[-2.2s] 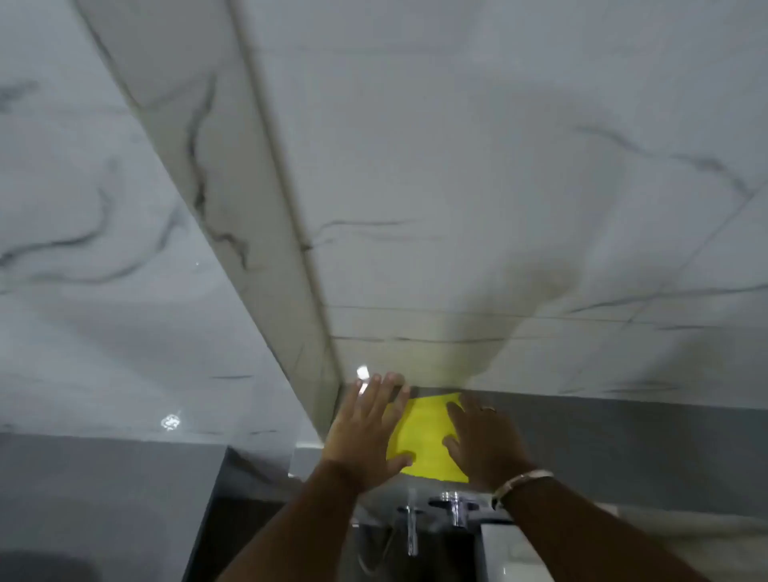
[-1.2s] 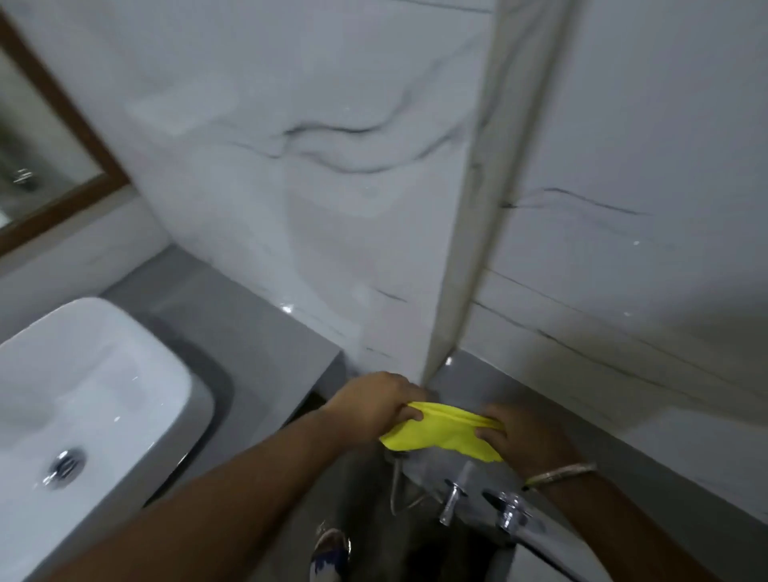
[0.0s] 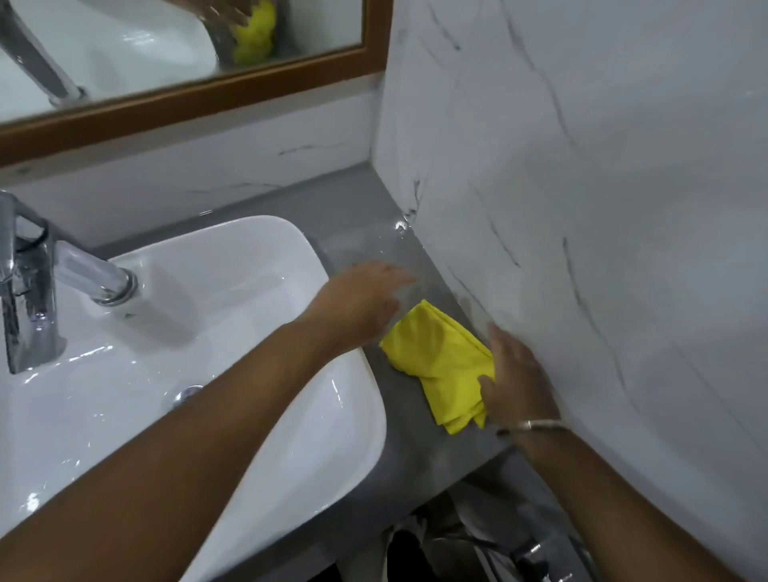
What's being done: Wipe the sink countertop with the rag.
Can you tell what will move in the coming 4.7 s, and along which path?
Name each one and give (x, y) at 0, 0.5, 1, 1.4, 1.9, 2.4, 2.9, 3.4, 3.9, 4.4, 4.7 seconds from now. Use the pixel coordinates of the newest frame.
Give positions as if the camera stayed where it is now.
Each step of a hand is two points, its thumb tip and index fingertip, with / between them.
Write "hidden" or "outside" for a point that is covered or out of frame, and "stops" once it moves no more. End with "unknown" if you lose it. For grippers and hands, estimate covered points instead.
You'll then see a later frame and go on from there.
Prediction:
yellow rag: (444, 362) (441, 337) (408, 319) (395, 294) (420, 359) (434, 376) (439, 389) (463, 398) (477, 381) (462, 399) (472, 402)
left hand: (396, 300)/(410, 273) (377, 351)/(338, 260) (375, 347)/(337, 257) (377, 348)/(338, 260) (376, 349)/(340, 260) (386, 385)/(403, 305) (386, 384)/(407, 310) (387, 386)/(404, 303) stops
right hand: (479, 375)/(489, 329) (416, 343)/(427, 307) (375, 350)/(355, 316) (354, 316)/(350, 281) (390, 390)/(375, 351) (408, 414)/(396, 365) (416, 403)/(410, 362) (439, 395)/(450, 361) (443, 391)/(449, 360) (428, 405)/(444, 369) (438, 407)/(451, 372)

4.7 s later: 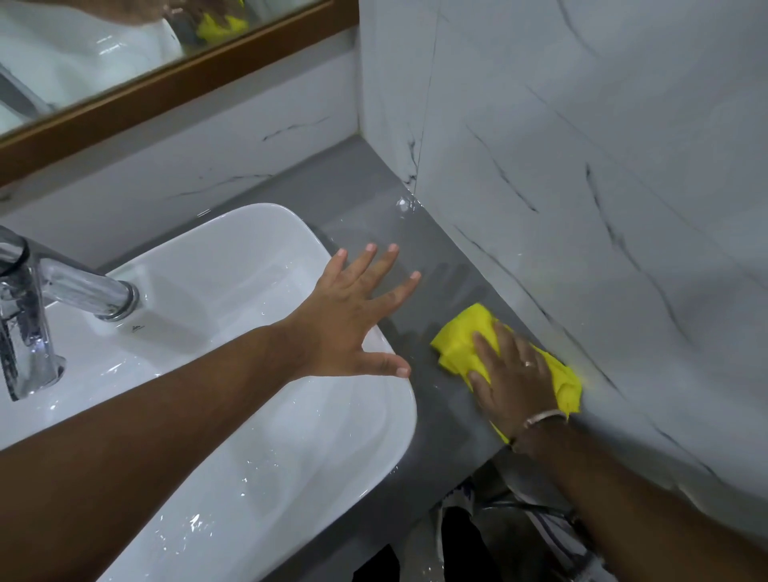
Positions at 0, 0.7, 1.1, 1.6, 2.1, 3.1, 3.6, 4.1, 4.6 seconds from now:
yellow rag: (504, 367) (423, 473) (439, 452) (429, 454) (375, 518) outside outside (318, 555) (371, 517)
left hand: (410, 366)/(416, 272) (409, 367)/(404, 267) (412, 364)/(405, 270) (268, 538)/(231, 451) outside/(91, 533) outside outside outside/(16, 578) outside/(35, 567)
right hand: (469, 378)/(477, 340) (397, 507)/(389, 456) (413, 487)/(412, 429) (415, 500)/(412, 442) (358, 555)/(343, 493) outside outside/(245, 565) (306, 561)/(333, 508) (338, 530)/(353, 485)

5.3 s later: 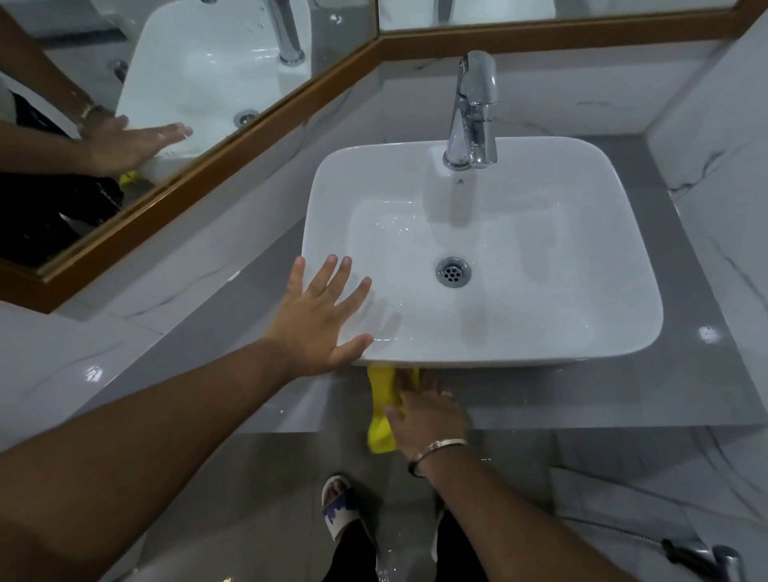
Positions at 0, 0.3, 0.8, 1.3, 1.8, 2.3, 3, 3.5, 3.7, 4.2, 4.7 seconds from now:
yellow rag: (395, 403) (398, 410) (398, 410) (352, 395) (270, 397) (234, 320) (292, 305) (144, 401) (135, 410) (160, 405) (277, 400)
left hand: (369, 331)/(365, 278) (369, 332)/(364, 277) (349, 406)/(347, 373) (382, 420)/(386, 393) (307, 414)/(279, 371) (275, 320)/(249, 295) (318, 308)/(316, 276) (174, 387)/(154, 369) (182, 393)/(159, 373) (207, 400)/(192, 374) (304, 441)/(317, 392)
right hand: (391, 409)/(400, 385) (408, 377)/(423, 326) (393, 336)/(420, 290) (394, 336)/(419, 289) (290, 335)/(306, 288) (293, 327)/(307, 285) (285, 318)/(314, 294) (291, 330)/(309, 290) (286, 329)/(307, 289) (283, 327)/(303, 285) (289, 326)/(304, 282)

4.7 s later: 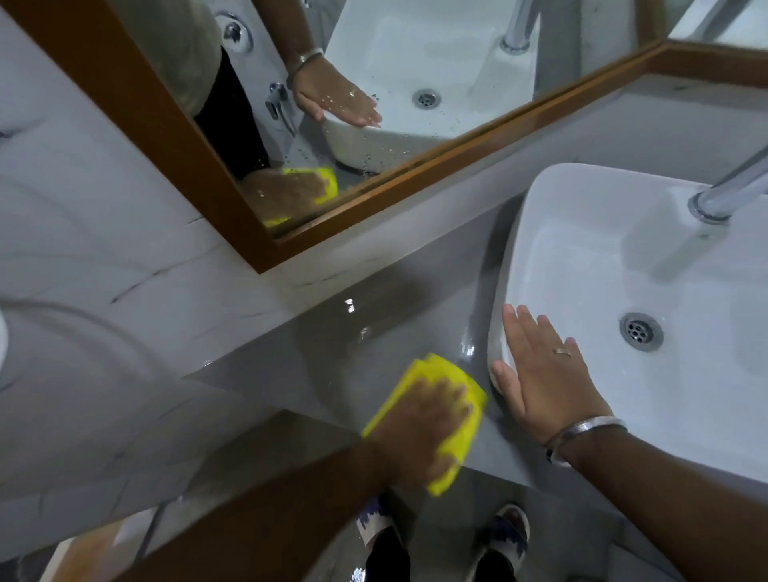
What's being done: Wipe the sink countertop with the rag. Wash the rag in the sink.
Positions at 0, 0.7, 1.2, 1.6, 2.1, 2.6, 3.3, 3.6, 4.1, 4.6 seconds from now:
yellow rag: (430, 420) (481, 467) (439, 411) (428, 418) (681, 508) (630, 489) (635, 503) (747, 552) outside (717, 368)
left hand: (444, 471)/(462, 420) (478, 509)/(501, 448) (446, 419)/(429, 363) (534, 370)/(548, 297) (557, 389)/(583, 342) (557, 373)/(568, 322) (600, 525)/(587, 468) (668, 525)/(679, 486) (710, 324)/(710, 324) outside/(751, 391)
right hand: (499, 360)/(511, 310) (495, 361)/(509, 310) (502, 387)/(505, 333) (403, 420)/(413, 372) (662, 523)/(659, 479) (625, 525)/(582, 490) (672, 565)/(666, 517) outside/(719, 535) outside (731, 349)/(735, 344)

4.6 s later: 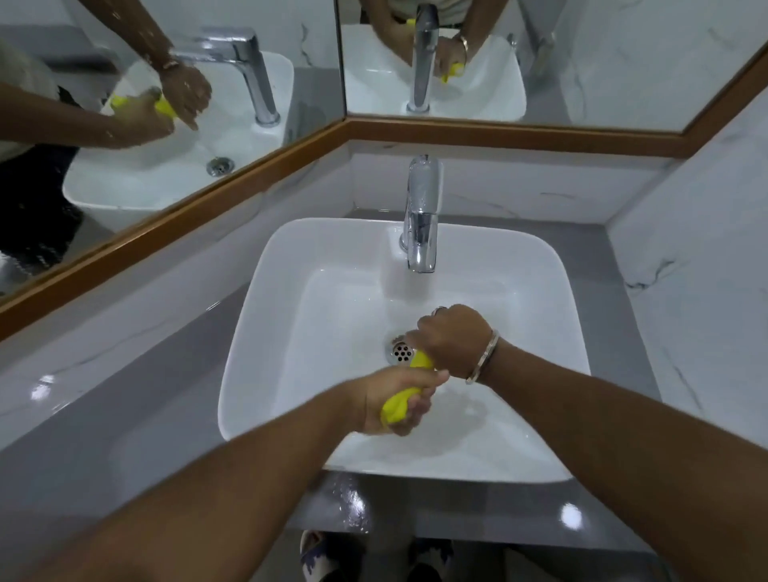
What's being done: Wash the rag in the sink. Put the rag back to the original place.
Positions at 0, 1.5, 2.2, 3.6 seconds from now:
yellow rag: (410, 379) (433, 393) (414, 359) outside
left hand: (448, 381)/(421, 395) (409, 404)/(406, 381) (388, 326)/(377, 340) unknown
right hand: (438, 357)/(433, 353) (445, 421)/(456, 405) (440, 341)/(438, 338) outside

